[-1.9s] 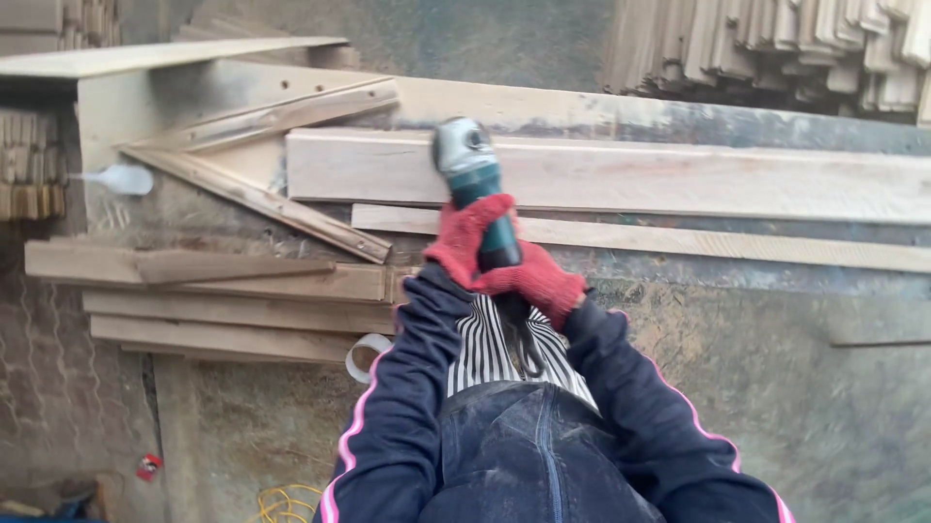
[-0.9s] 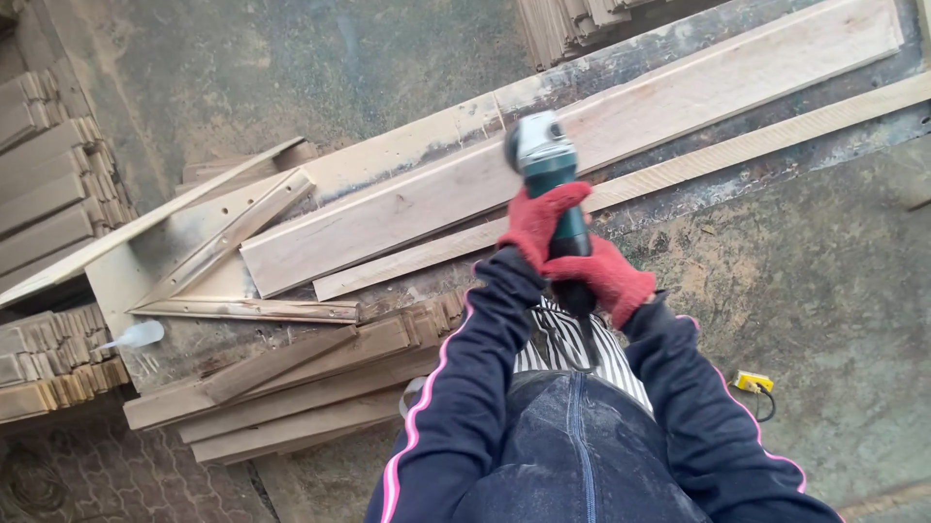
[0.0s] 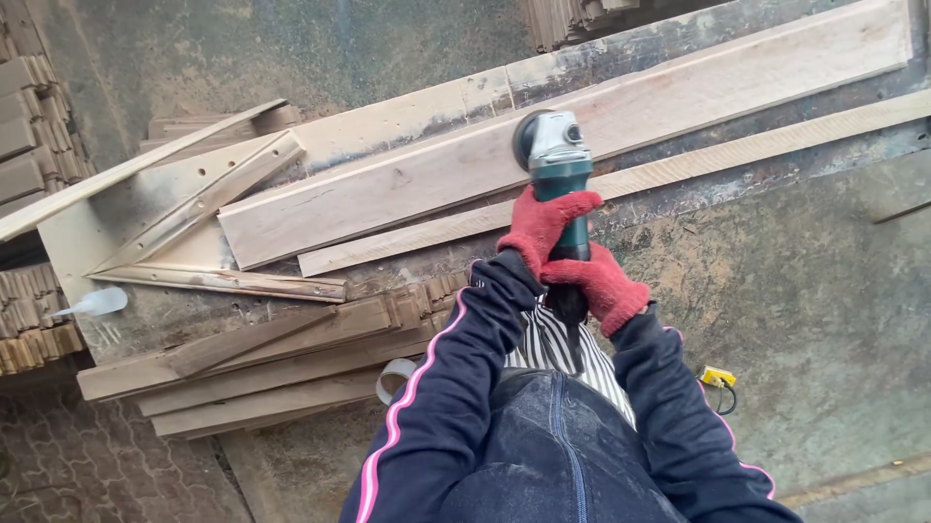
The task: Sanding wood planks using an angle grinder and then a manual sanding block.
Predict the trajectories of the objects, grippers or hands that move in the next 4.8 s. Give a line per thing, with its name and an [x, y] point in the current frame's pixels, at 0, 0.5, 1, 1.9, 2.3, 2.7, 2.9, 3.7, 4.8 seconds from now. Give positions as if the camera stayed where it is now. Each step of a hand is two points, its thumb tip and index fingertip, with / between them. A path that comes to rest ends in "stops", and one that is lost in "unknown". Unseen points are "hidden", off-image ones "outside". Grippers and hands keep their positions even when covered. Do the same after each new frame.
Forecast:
teal angle grinder: [560, 196] [523, 206] [480, 217] [497, 208] [472, 211] [453, 215] [394, 230] [486, 203] [505, 200]
left hand: [593, 197]/[567, 185] [562, 207]/[534, 196] [511, 214]/[497, 209] [534, 210]/[512, 200] [504, 205]/[488, 199] [493, 215]/[472, 204] [430, 225]/[410, 220] [523, 200]/[501, 190] [544, 194]/[521, 183]
right hand: [529, 274]/[544, 257] [510, 286]/[523, 266] [479, 305]/[490, 284] [482, 291]/[496, 274] [467, 293]/[479, 274] [449, 301]/[461, 282] [401, 317]/[412, 292] [468, 289]/[483, 271] [493, 283]/[502, 269]

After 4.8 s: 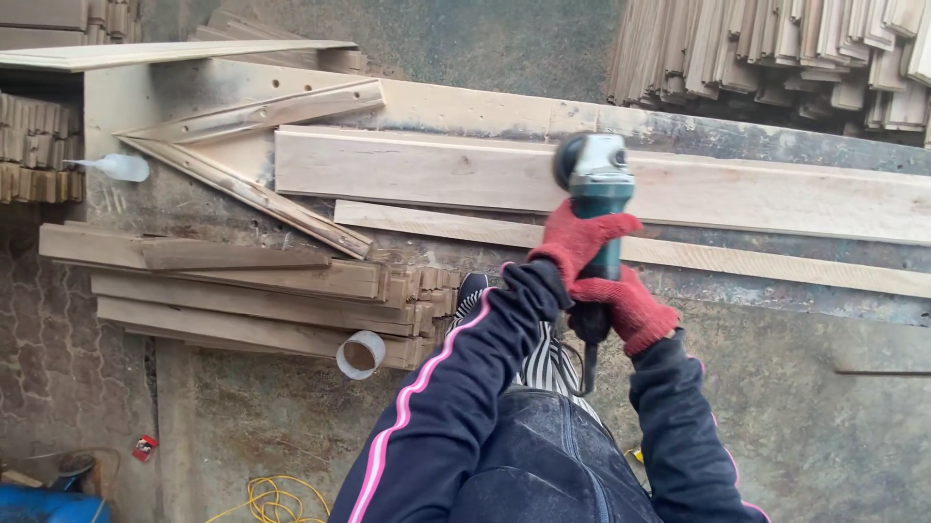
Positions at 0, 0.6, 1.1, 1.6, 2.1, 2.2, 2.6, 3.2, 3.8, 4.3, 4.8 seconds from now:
teal angle grinder: [598, 218] [369, 220] [436, 217] [594, 239] [440, 216] [510, 220] [590, 220] [334, 203] [708, 241] [525, 205] [588, 217]
left hand: [636, 226]/[607, 209] [397, 204]/[380, 208] [478, 218]/[453, 209] [632, 247]/[603, 228] [484, 213]/[457, 207] [546, 224]/[522, 210] [624, 235]/[601, 211] [366, 189]/[353, 196] [752, 257]/[709, 237] [558, 205]/[528, 192] [619, 221]/[587, 205]
right hand: [566, 292]/[576, 282] [378, 298]/[391, 273] [428, 302]/[444, 281] [555, 321]/[570, 313] [439, 303]/[452, 277] [490, 309]/[503, 287] [546, 300]/[556, 285] [335, 280]/[356, 257] [663, 311]/[673, 305] [518, 286]/[529, 268] [561, 295]/[572, 284]

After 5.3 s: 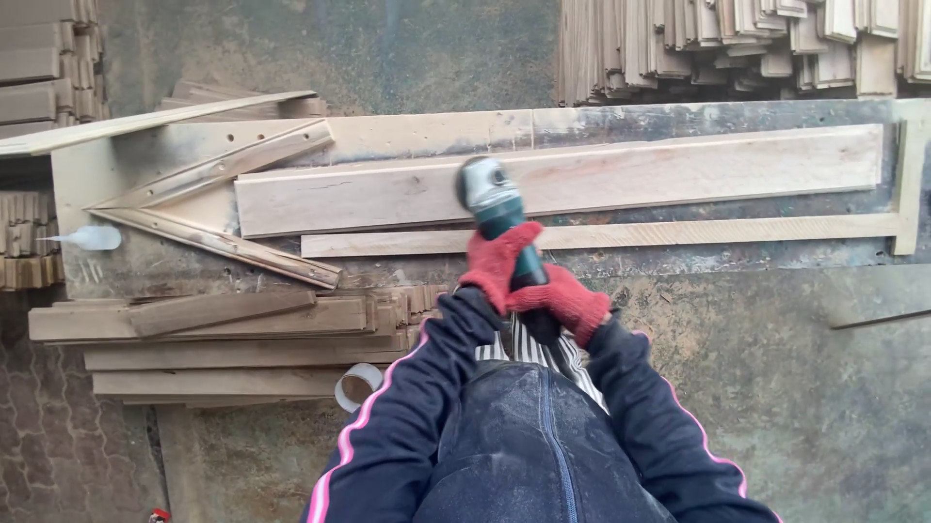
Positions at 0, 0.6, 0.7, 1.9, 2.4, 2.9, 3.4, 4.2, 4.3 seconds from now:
teal angle grinder: [503, 230] [501, 234] [543, 228] [639, 235] [561, 219] [602, 206] [370, 212] [612, 229] [583, 223]
left hand: [543, 220]/[514, 215] [546, 224]/[511, 222] [588, 224]/[551, 216] [671, 247]/[637, 232] [591, 218]/[564, 211] [642, 216]/[614, 203] [405, 201]/[385, 202] [648, 239]/[616, 225] [608, 228]/[590, 220]
right hand: [501, 311]/[511, 290] [505, 310]/[515, 285] [535, 308]/[544, 286] [614, 309]/[621, 296] [563, 297]/[568, 278] [585, 284]/[594, 277] [372, 287]/[390, 269] [578, 307]/[587, 297] [562, 301]/[570, 291]

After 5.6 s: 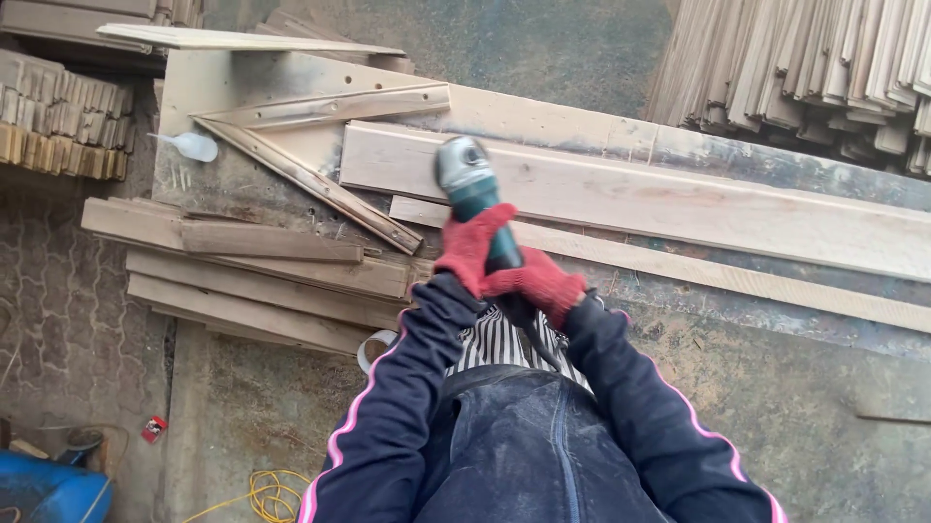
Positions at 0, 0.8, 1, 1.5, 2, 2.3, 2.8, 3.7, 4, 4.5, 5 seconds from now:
teal angle grinder: [479, 212] [926, 340] outside outside outside outside outside outside outside outside [721, 217]
wide pale wooden plank: [655, 200] [655, 200] [655, 200] [704, 205] [716, 166] [921, 4] [806, 12] [656, 171] [673, 191] [733, 214] [669, 184]
left hand: [515, 205]/[489, 198] outside/[916, 337] outside [731, 247]/[763, 164] [775, 185]/[761, 166] outside outside [651, 179]/[603, 189] [643, 198]/[622, 208] [670, 206]/[644, 138] [477, 150]/[444, 100]
right hand: [478, 288]/[488, 273] [846, 375]/[854, 359] outside outside outside outside outside outside outside outside [707, 279]/[673, 247]

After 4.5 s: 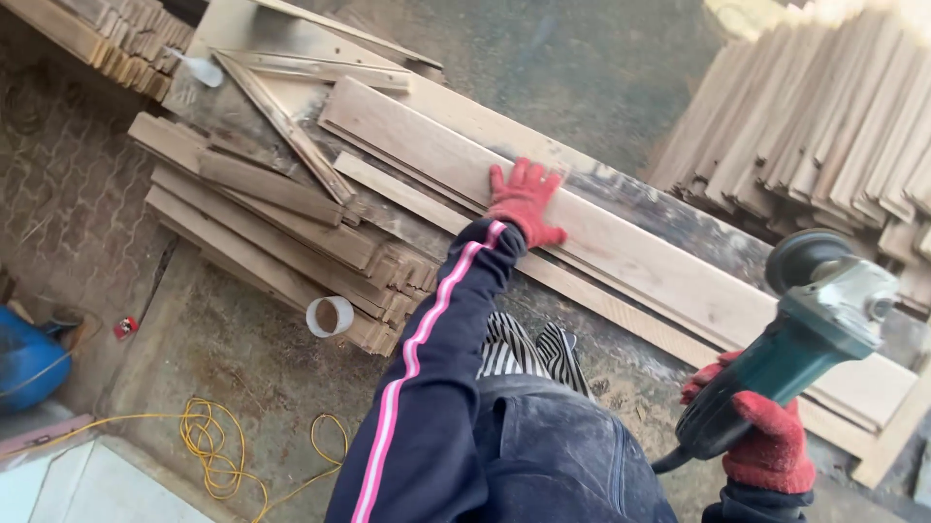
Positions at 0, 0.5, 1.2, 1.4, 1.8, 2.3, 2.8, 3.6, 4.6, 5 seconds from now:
teal angle grinder: [783, 357] [552, 227] [478, 205] [474, 202] [476, 202] [403, 156] [374, 138] [559, 240] [379, 140] [350, 140]
wide pale wooden plank: [596, 244] [565, 209] stops
left hand: [559, 230]/[552, 165] [420, 141]/[399, 92] [480, 220]/[492, 214] [500, 222]/[498, 206] [504, 217]/[503, 206] [431, 163]/[431, 162] [405, 145]/[406, 150] [578, 254]/[572, 238] [404, 141]/[408, 148] [382, 144]/[385, 150]
right hand: [746, 403]/[727, 354] [524, 274]/[521, 249] [446, 249]/[463, 231] [426, 251]/[450, 230] [428, 247]/[452, 231] [364, 200]/[386, 185] [330, 179]/[353, 167] [521, 281]/[542, 267] [338, 181]/[360, 169] [314, 179]/[335, 167]

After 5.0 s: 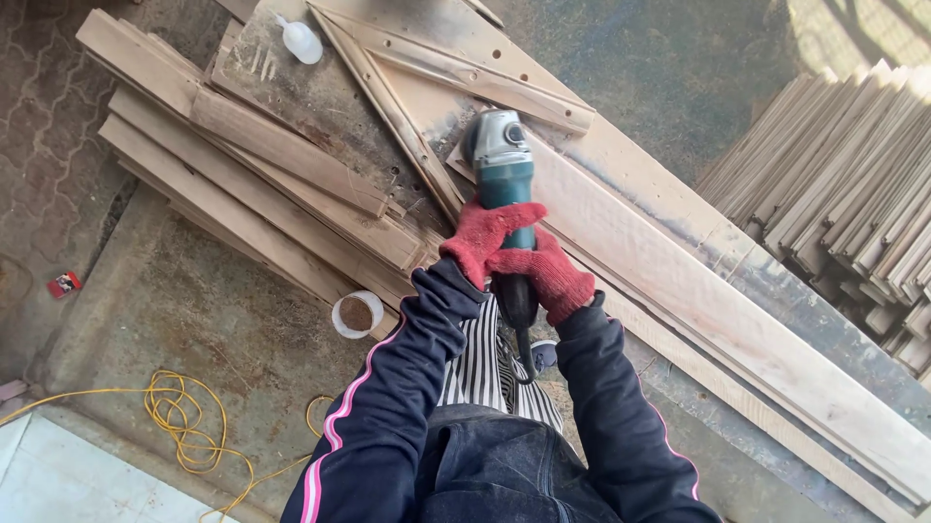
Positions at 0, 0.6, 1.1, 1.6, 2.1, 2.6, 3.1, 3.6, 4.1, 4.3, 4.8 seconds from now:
teal angle grinder: [505, 199] [492, 205] [493, 209] [483, 205] [522, 224] [602, 269] [651, 317] [547, 218] [694, 371] [645, 340] [557, 275]
left hand: [539, 209]/[519, 200] [525, 216]/[504, 204] [522, 216]/[505, 205] [517, 214]/[498, 203] [553, 234]/[536, 218] [632, 279]/[612, 256] [690, 344]/[665, 315] [577, 224]/[554, 214] [715, 393]/[696, 355] [672, 353]/[658, 333] [587, 275]/[566, 268]
right hand: [482, 265]/[491, 240] [469, 278]/[479, 250] [470, 282]/[480, 253] [466, 278]/[477, 248] [488, 289]/[497, 264] [567, 328]/[573, 300] [618, 370]/[619, 346] [528, 285]/[536, 262] [657, 408]/[667, 394] [612, 387]/[621, 366] [538, 342]/[547, 317]

